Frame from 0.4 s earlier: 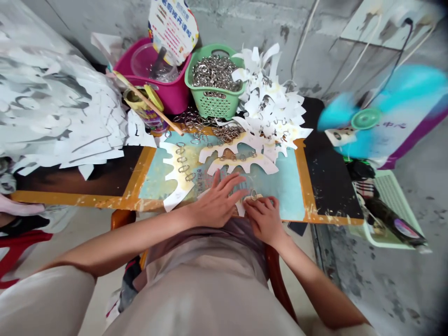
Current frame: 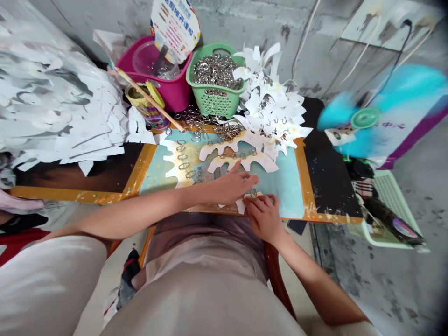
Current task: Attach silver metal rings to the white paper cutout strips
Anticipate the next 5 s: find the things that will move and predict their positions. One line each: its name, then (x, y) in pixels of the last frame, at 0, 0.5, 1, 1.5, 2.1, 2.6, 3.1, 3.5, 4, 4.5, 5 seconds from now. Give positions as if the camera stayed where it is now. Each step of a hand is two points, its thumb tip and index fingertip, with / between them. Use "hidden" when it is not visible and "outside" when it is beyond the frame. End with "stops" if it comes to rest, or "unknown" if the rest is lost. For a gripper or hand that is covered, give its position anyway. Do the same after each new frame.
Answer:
left hand: (239, 189)/(254, 188) (235, 202)/(244, 198) (240, 191)/(253, 191) (237, 201)/(246, 202) (233, 199)/(242, 197) (231, 206)/(243, 199) (236, 199)/(238, 205) (235, 198)/(237, 203) (234, 209)/(238, 206) (229, 210)/(238, 205) (222, 218)/(210, 193)
right hand: (250, 212)/(242, 202) (249, 213)/(241, 201) (249, 214)/(241, 201) (249, 212)/(241, 201) (248, 205)/(237, 195) (251, 207)/(243, 197) (256, 198)/(254, 194) (248, 205)/(244, 198) (248, 209)/(241, 205) (244, 200)/(245, 197) (244, 205)/(249, 205)

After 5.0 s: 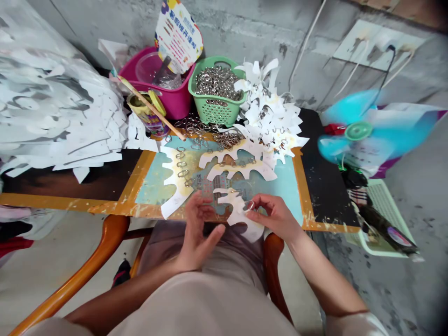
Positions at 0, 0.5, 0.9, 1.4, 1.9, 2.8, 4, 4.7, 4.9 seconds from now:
white notched paper strip: (238, 209) (234, 210) (230, 210) (228, 208) (228, 209) (232, 213) (233, 202) (225, 208) (222, 210)
silver metal ring: hidden hidden hidden hidden hidden (245, 230) (243, 212) (270, 194) (281, 185)
left hand: (223, 228)/(211, 202) (243, 224)/(223, 238) (240, 225)/(219, 237) (236, 219)/(225, 234) (235, 222)/(220, 233) (237, 217)/(227, 229) (240, 215)/(233, 211) unknown
right hand: (245, 215)/(250, 214) (246, 225)/(251, 230) (256, 220)/(249, 206) (243, 215)/(238, 218) (237, 214)/(239, 217) (245, 201)/(243, 200) (247, 216)/(245, 213) (277, 198)/(279, 196) (287, 188)/(291, 187)

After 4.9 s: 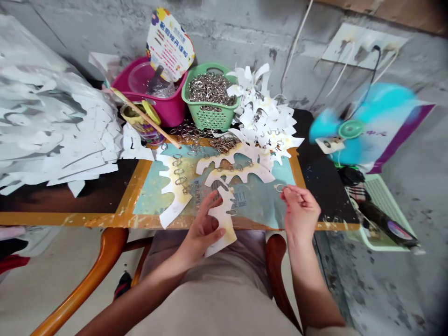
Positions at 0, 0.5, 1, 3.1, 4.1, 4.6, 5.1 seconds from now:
white notched paper strip: (222, 217) (204, 220) (201, 219) hidden (203, 220) (210, 204) (211, 210)
silver metal ring: (279, 188) (235, 198) (226, 201) (223, 218) (233, 192) (235, 171) (231, 173)
left hand: (226, 229)/(214, 193) (197, 235)/(211, 205) (190, 230)/(211, 203) unknown
right hand: (285, 190)/(289, 189) (240, 196)/(241, 195) (228, 202)/(228, 202) (229, 210)/(230, 212) (238, 191)/(238, 191) (240, 174)/(238, 175) (235, 174)/(234, 175)

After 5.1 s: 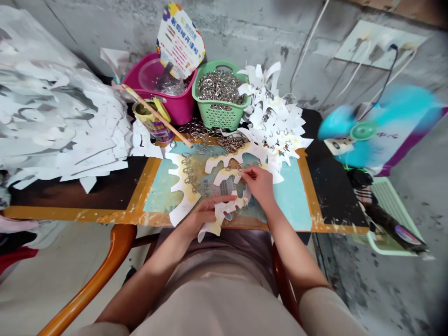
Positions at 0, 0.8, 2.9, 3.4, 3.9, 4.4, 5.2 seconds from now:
white notched paper strip: (223, 210) (216, 207) (223, 205) (223, 204) (230, 203) (228, 198) (241, 208)
silver metal ring: (240, 173) (254, 180) (236, 211) (234, 210) (243, 212) hidden hidden
left hand: (217, 223)/(237, 198) (210, 215)/(229, 194) (230, 218)/(220, 184) unknown
right hand: (244, 173)/(243, 175) (259, 178)/(261, 177) (241, 210)/(241, 211) (238, 212)/(235, 210) (248, 210)/(247, 212) (254, 210)/(251, 214) (260, 219)/(253, 217)

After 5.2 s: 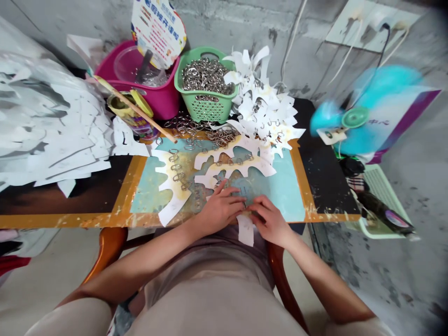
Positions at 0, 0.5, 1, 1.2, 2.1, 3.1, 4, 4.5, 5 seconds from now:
white notched paper strip: (232, 203) (233, 204) (235, 206) (235, 206) (241, 218) stops
left hand: (241, 210)/(242, 211) (240, 209)/(242, 214) (239, 211)/(245, 212) (239, 211)/(245, 213) (240, 213)/(246, 213) (236, 213)/(248, 212) (233, 213)/(240, 214) (230, 222)/(242, 217) (231, 228)/(241, 219)
right hand: (252, 214)/(245, 211) (249, 211)/(243, 215) (260, 220)/(247, 213) (259, 221)/(248, 208) (253, 222)/(245, 210) (251, 225)/(241, 212) (249, 224)/(237, 208) (249, 226)/(243, 219) (257, 207)/(258, 202)

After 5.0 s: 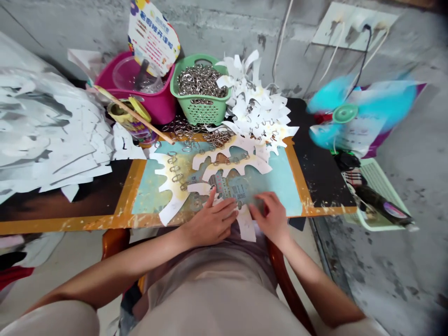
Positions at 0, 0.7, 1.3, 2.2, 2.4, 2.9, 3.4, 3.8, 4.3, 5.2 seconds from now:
white notched paper strip: (240, 215) (240, 227) (241, 233) (238, 222) (232, 213) (225, 204) (215, 199) (226, 203) (234, 210) (234, 210)
silver metal ring: (239, 204) (242, 214) (240, 216) (241, 206) (245, 202) hidden hidden hidden hidden hidden
left hand: (230, 225)/(240, 216) (241, 219)/(234, 226) (240, 225)/(235, 234) (224, 210)/(229, 213) (206, 217)/(218, 228) (235, 214)/(228, 229) (233, 210)/(233, 214) (237, 238)/(221, 230) (226, 203)/(228, 203) (222, 209)/(228, 204)
right hand: (254, 203)/(255, 199) (251, 213)/(258, 196) (248, 228)/(244, 230) (249, 212)/(248, 216) (253, 207)/(250, 209) (260, 209)/(248, 196) (238, 216)/(237, 217) (236, 206)/(235, 212) (249, 210)/(241, 196) (240, 217)/(233, 208)

